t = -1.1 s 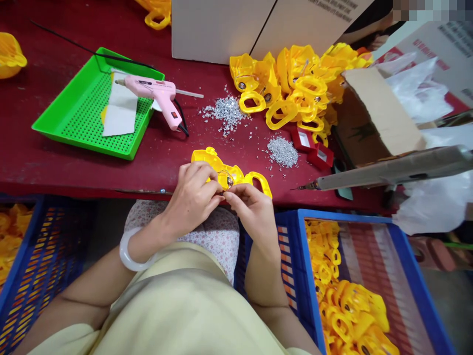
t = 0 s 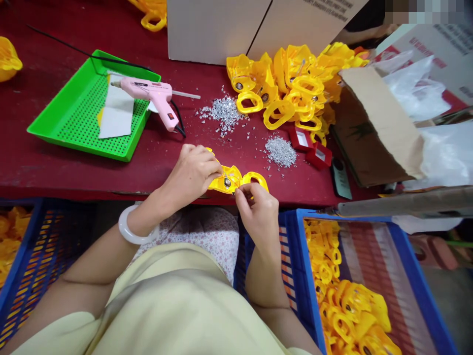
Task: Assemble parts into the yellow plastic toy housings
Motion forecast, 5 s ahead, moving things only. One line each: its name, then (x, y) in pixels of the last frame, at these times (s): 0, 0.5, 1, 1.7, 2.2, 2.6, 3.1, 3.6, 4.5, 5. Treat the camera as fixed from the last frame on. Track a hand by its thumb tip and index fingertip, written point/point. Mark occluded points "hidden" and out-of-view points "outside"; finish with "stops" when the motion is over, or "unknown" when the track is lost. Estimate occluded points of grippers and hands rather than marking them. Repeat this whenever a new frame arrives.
yellow plastic toy housing with loop handle and wiring: (228, 179) (227, 179) (227, 180) (227, 179) (227, 178) (228, 179) (228, 177) (222, 175) (220, 172) (219, 170)
left hand: (218, 170)/(219, 176) (218, 174)/(218, 177) (218, 170)/(224, 174) (223, 170)/(222, 174) (219, 174)/(219, 177) (221, 175)/(223, 176) (211, 163)/(214, 167) (198, 162)/(201, 165) (204, 178)/(213, 175) (203, 179)/(211, 176)
right hand: (238, 191)/(238, 197) (241, 187)/(241, 194) (244, 185)/(244, 191) (245, 185)/(244, 194) (241, 177)/(239, 184) (239, 168)/(238, 176) (245, 167)/(243, 174) stops

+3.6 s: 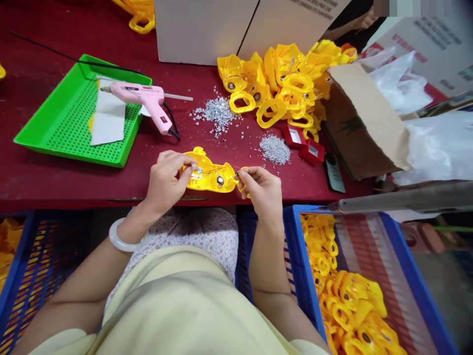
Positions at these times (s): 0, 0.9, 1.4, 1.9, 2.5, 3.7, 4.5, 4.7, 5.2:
left hand: (193, 165)/(197, 168) (200, 181)/(209, 178) (200, 182)/(207, 178) (200, 181)/(207, 177) (200, 180)/(208, 177) (199, 181)/(209, 177) (216, 184)/(219, 177) (217, 186)/(221, 182) (216, 187)/(219, 181)
right hand: (239, 172)/(238, 175) (238, 170)/(238, 174) (238, 170)/(238, 175) (235, 170)/(236, 174) (245, 177)/(236, 173) (235, 177)/(228, 173) (224, 188)/(221, 187) (227, 190)/(222, 184) (219, 189)/(220, 184)

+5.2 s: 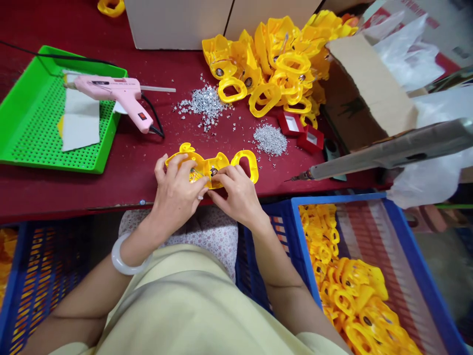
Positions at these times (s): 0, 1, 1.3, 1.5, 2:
right hand: (209, 190)/(210, 183) (218, 179)/(212, 181) stops

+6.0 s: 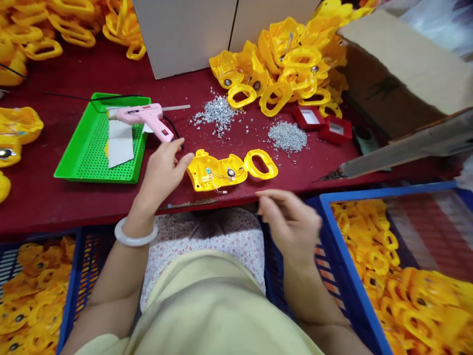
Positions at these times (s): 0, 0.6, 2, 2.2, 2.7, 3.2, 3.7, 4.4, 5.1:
yellow plastic toy housing with loop handle and wiring: (231, 171) (233, 156) (185, 192) (184, 192) (185, 191) (182, 193) (158, 211) (87, 212) (73, 215)
pink hot glue gun: (145, 117) (145, 117) (145, 117) (145, 117) (145, 117) (145, 117) (145, 117) (136, 111) (169, 169)
left hand: (191, 156)/(186, 142) (205, 207)/(194, 199) (222, 189)/(224, 183) (226, 187)/(223, 193) (226, 186)/(228, 190) (224, 188)/(226, 193) (200, 192)/(203, 194) (128, 181)/(133, 181) (112, 177)/(118, 178)
right hand: (265, 204)/(259, 199) (235, 199)/(227, 193) (232, 184)/(232, 181) (233, 185)/(237, 182) (241, 187)/(240, 183) (237, 189)/(235, 191) (221, 170)/(220, 166) (137, 128)/(151, 129) (169, 190)/(170, 183)

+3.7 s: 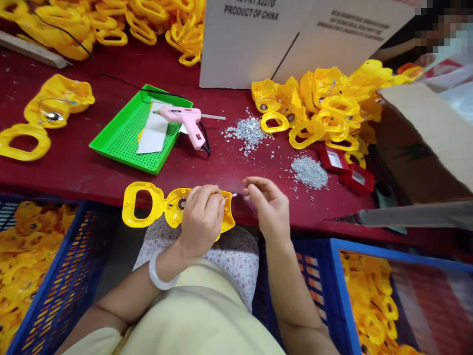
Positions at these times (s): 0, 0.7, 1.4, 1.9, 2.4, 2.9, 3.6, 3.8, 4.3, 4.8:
yellow plastic toy housing with loop handle and wiring: (179, 207) (115, 189) (100, 187) (100, 187) (100, 187) (100, 187) (101, 192) (101, 191) (102, 191) (116, 193)
pink hot glue gun: (185, 119) (185, 110) (202, 170) (196, 173) (198, 172) (198, 174) (164, 123) (170, 124) stops
left hand: (223, 200)/(224, 203) (159, 170)/(163, 171) (146, 163)/(150, 164) (145, 162)/(150, 165) (145, 163)/(150, 165) (144, 162)/(149, 164) (145, 162)/(148, 164) (142, 162)/(147, 164) (143, 162)/(147, 164) (164, 176)/(168, 181)
right hand: (247, 185)/(246, 181) (182, 125)/(191, 129) (193, 189)/(194, 183) (191, 191)/(191, 186) (192, 191)/(188, 183) (197, 198)/(200, 197) (156, 128)/(168, 141) (170, 127)/(182, 143) (148, 153)/(152, 163) (256, 144)/(255, 152)

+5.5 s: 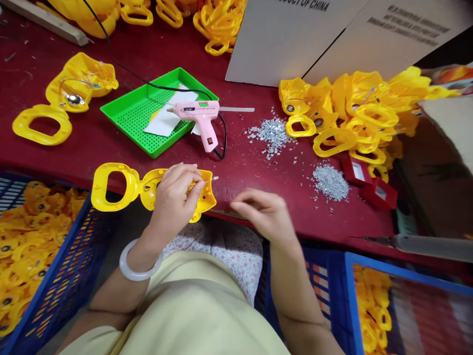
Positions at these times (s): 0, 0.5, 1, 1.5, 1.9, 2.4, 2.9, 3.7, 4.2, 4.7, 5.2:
left hand: (202, 181)/(204, 186) (211, 188)/(210, 194) (209, 191)/(207, 199) (206, 191)/(204, 201) (205, 191)/(202, 201) (203, 190)/(202, 200) (203, 189)/(204, 199) (211, 209)/(215, 198) (207, 214)/(217, 199) (206, 210)/(215, 198) (195, 198)/(207, 193)
right hand: (234, 201)/(236, 205) (238, 190)/(233, 188) (224, 195)/(223, 198) (220, 195)/(219, 196) (218, 196)/(219, 199) (217, 195)/(220, 199) (216, 194)/(220, 199) (213, 193)/(208, 183) stops

